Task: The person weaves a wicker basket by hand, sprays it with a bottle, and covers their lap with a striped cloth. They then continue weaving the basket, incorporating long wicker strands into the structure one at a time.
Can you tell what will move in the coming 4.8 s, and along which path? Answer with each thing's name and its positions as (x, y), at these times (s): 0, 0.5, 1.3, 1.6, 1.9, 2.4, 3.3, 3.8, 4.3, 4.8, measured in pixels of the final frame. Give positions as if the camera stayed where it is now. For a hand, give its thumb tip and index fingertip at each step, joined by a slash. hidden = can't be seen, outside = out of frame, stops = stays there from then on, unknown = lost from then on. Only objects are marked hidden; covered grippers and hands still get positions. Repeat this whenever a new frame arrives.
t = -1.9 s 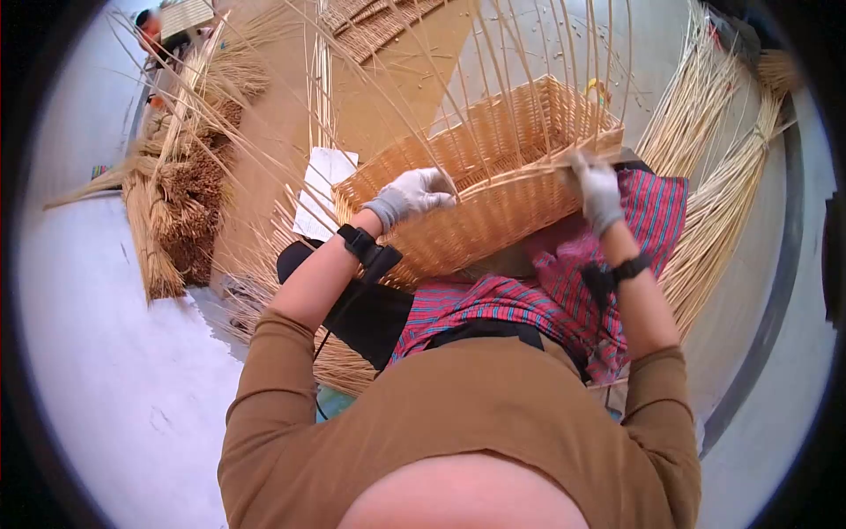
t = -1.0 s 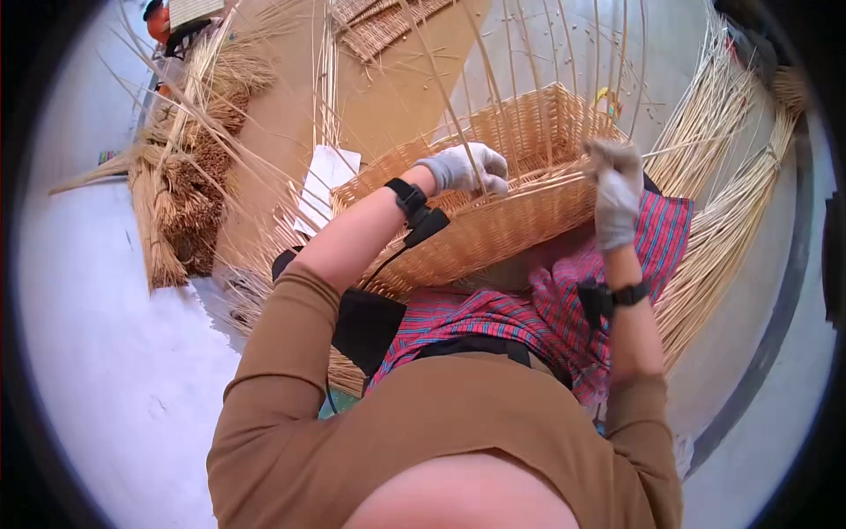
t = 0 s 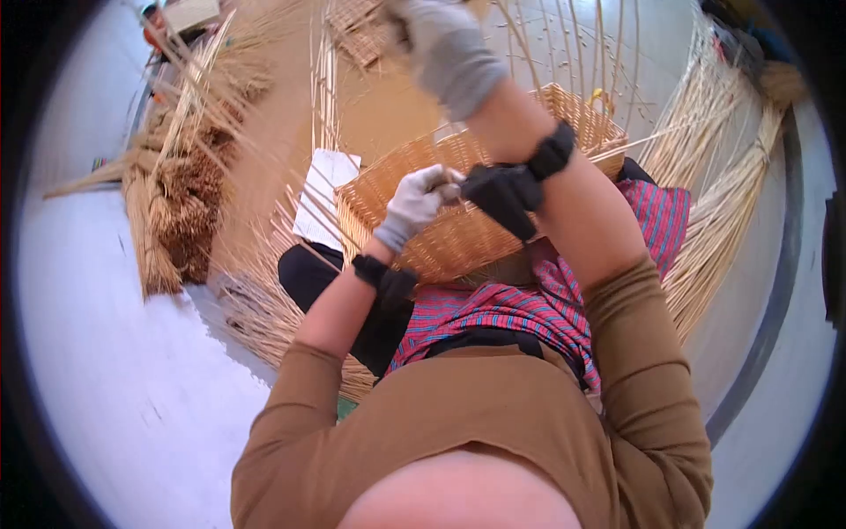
rectangular wicker basket: (463, 198) (486, 191) (488, 179) (487, 180) (481, 183) (486, 184) (618, 111) (616, 106) (609, 98) (609, 98)
blue spray bottle with orange nozzle: hidden hidden hidden hidden hidden hidden hidden (578, 451) (578, 451) (632, 467)
left hand: (459, 190)/(467, 182) (488, 189)/(485, 185) (493, 203)/(490, 191) (518, 199)/(538, 166) (516, 192)/(532, 162) (424, 231)/(412, 201) (581, 119)/(582, 115) (560, 169)/(569, 157) (521, 277)/(521, 268) (515, 264)/(515, 249)
right hand: outside (498, 18)/(479, 22) (588, 163)/(586, 165) (574, 132)/(576, 114) (576, 124)/(580, 92) (544, 189)/(544, 160) (665, 284)/(669, 277) (599, 406)/(593, 410) (587, 463)/(579, 464) (678, 456)/(660, 447)

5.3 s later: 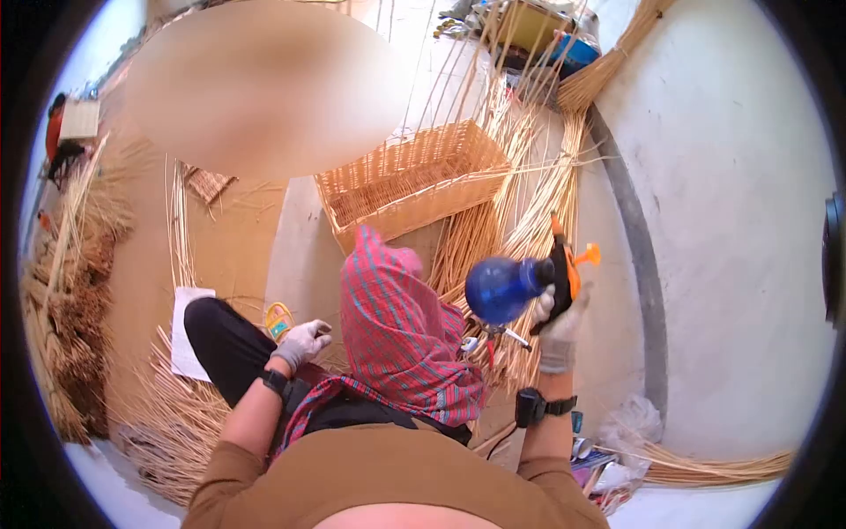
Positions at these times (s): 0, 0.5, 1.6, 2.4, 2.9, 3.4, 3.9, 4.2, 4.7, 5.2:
blue spray bottle with orange nozzle: (516, 284) (467, 271) (505, 263) (413, 264) (330, 218) (370, 288) (392, 218) (432, 173) (451, 197) (512, 237)
left hand: (331, 339)/(327, 331) (332, 350)/(327, 342) (337, 356)/(332, 348) (326, 355)/(322, 346) (326, 349)/(324, 346) (320, 353)/(318, 353) (319, 354)/(318, 345) (317, 350)/(316, 339) (318, 352)/(318, 340) (322, 345)/(324, 332)
right hand: (597, 284)/(554, 289) (505, 244)/(489, 259) (550, 225)/(528, 244) (446, 216)/(436, 244) (386, 189)/(369, 217) (390, 217)/(385, 249) (428, 163)/(414, 189) (472, 145)/(453, 157) (502, 171)/(478, 186) (557, 233)/(533, 238)

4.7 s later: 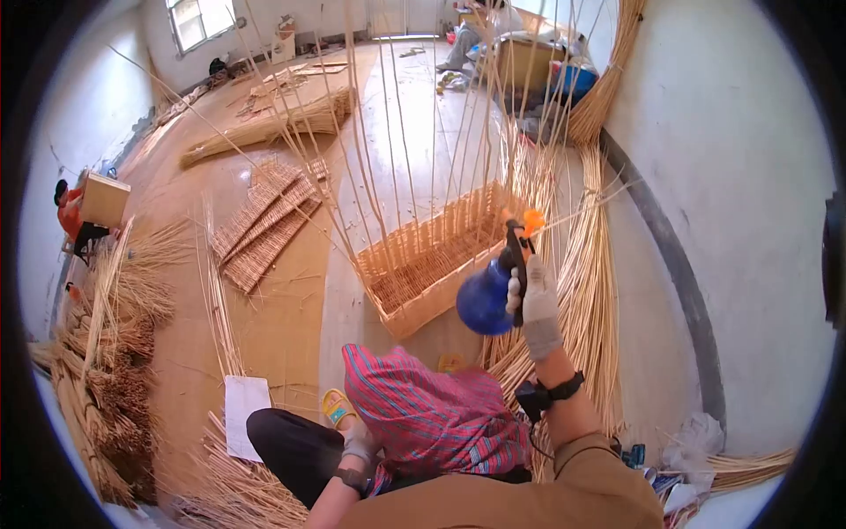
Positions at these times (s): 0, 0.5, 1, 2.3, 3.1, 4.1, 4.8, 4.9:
blue spray bottle with orange nozzle: (492, 292) (550, 314) (550, 403) (610, 501) stops
red striped cloth: (430, 417) (430, 417) (430, 417) (430, 417) (384, 422) (418, 378) (306, 250) (281, 267)
left hand: (379, 433)/(378, 421) (383, 426)/(383, 413) (370, 435)/(374, 426) (392, 443)/(404, 439) (206, 377)/(195, 361) (311, 345)/(322, 295) (114, 211)/(100, 188) (77, 222)/(61, 202)
right hand: (536, 255)/(516, 273) (595, 298)/(573, 306) (566, 382)/(559, 391) (580, 474)/(575, 477) (533, 387)/(532, 369) (531, 466)/(537, 450) (703, 110)/(698, 109) (716, 19)/(713, 22)

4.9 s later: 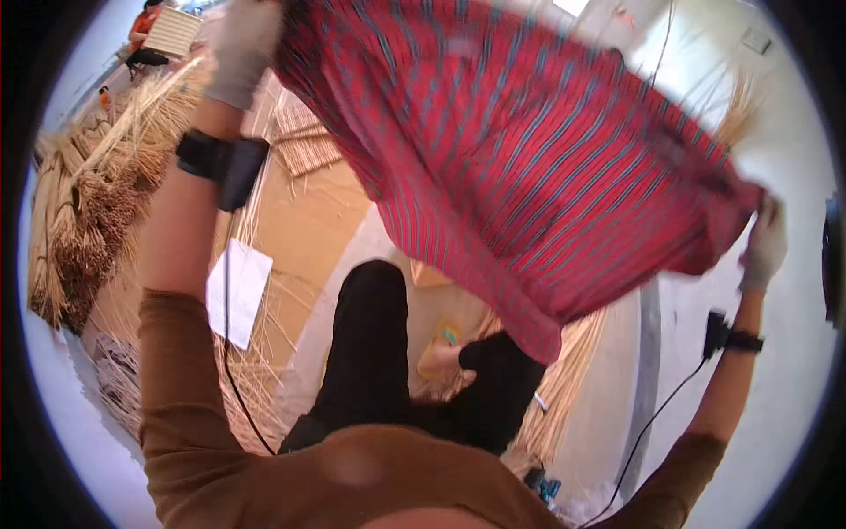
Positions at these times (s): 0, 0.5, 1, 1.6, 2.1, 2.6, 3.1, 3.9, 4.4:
red striped cloth: (516, 165) (524, 218) (537, 279) (442, 384) (435, 368) (436, 372) (433, 379) (434, 383) (443, 365)
left hand: outside (351, 18)/outside (291, 199)/(357, 117) (264, 452)/(249, 442) (270, 418)/(261, 417) (208, 408)/(203, 406) (149, 466)/(143, 457) (172, 455)/(171, 450) (254, 366)/(254, 357)
right hand: (770, 194)/(769, 194) (772, 212)/(767, 215) (746, 292)/(741, 285) (519, 526)/(518, 526) (545, 507)/(545, 510) outside outside outside (492, 419)/(490, 417)

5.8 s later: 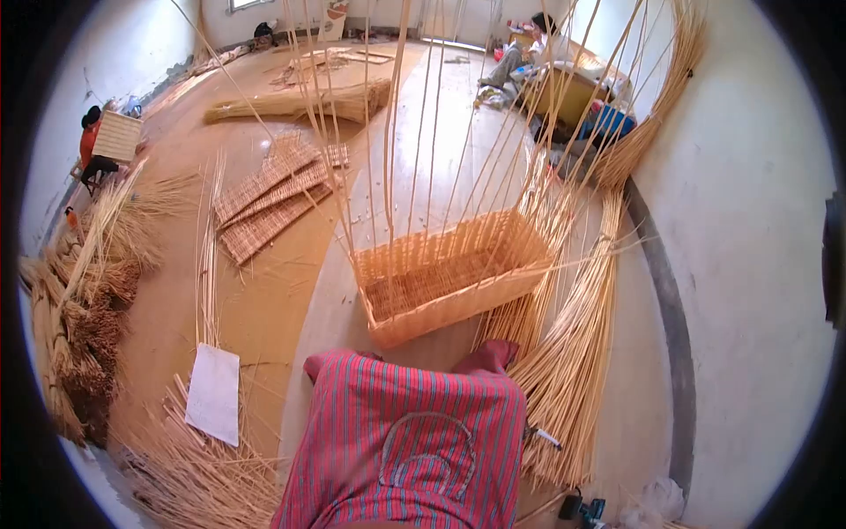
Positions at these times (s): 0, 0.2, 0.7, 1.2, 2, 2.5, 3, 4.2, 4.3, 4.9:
rectangular wicker basket: (452, 278) (452, 278) (452, 278) (452, 278) (439, 268) (299, 381) (229, 405) (266, 433) (261, 442) (228, 438)
left hand: (255, 488)/(263, 482) (252, 484)/(261, 479) (247, 470)/(257, 466) (284, 375)/(279, 372) (369, 283)/(373, 277) (158, 383)/(167, 365) (228, 513)/(209, 503) (299, 443)/(306, 426) (290, 440)/(297, 436) (286, 458)/(294, 425)
right hand: (555, 480)/(556, 474) (557, 486)/(558, 480) (558, 506)/(559, 500) (549, 423)/(555, 413) (476, 260)/(487, 254) (339, 316)/(370, 277) (278, 418)/(299, 396) (333, 446)/(314, 431) (340, 438)/(318, 421) (418, 343)/(428, 346)

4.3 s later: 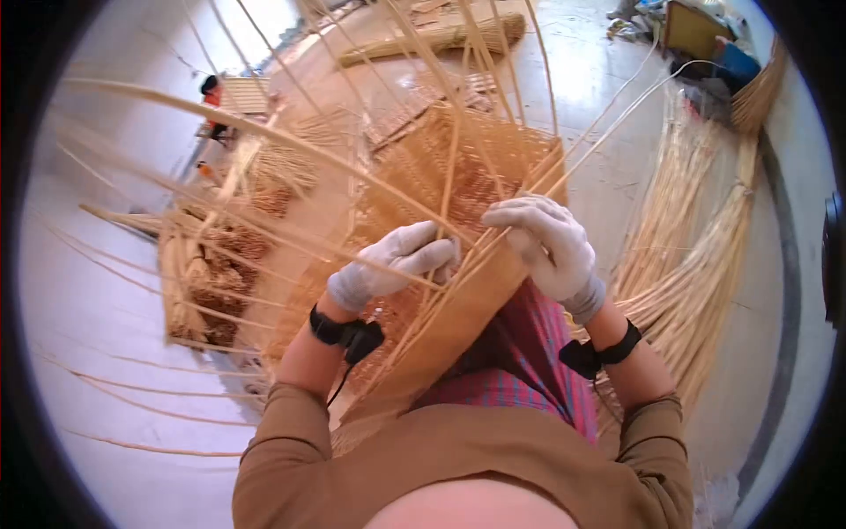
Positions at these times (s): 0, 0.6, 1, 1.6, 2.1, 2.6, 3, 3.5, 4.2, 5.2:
rectangular wicker basket: (423, 264) (372, 278) (391, 286) (376, 290) (376, 286) (378, 291) (372, 295) (373, 290) (390, 283) (392, 274)
left hand: (452, 255)/(458, 259) (442, 280)/(457, 251) (453, 271)/(470, 256) (457, 272)/(472, 256) (458, 274)/(478, 240) (465, 273)/(479, 243) (464, 268)/(479, 237) (452, 247)/(480, 229) (497, 257)/(503, 238) (497, 238)/(510, 221)
right hand: (496, 253)/(482, 231) (566, 191)/(574, 195) (534, 174)/(558, 182) (538, 215)/(534, 214) (489, 188)/(469, 161) (486, 207)/(479, 193) (507, 223)/(461, 236) (414, 249)/(438, 204) (580, 172)/(582, 162) (509, 158)/(483, 113)

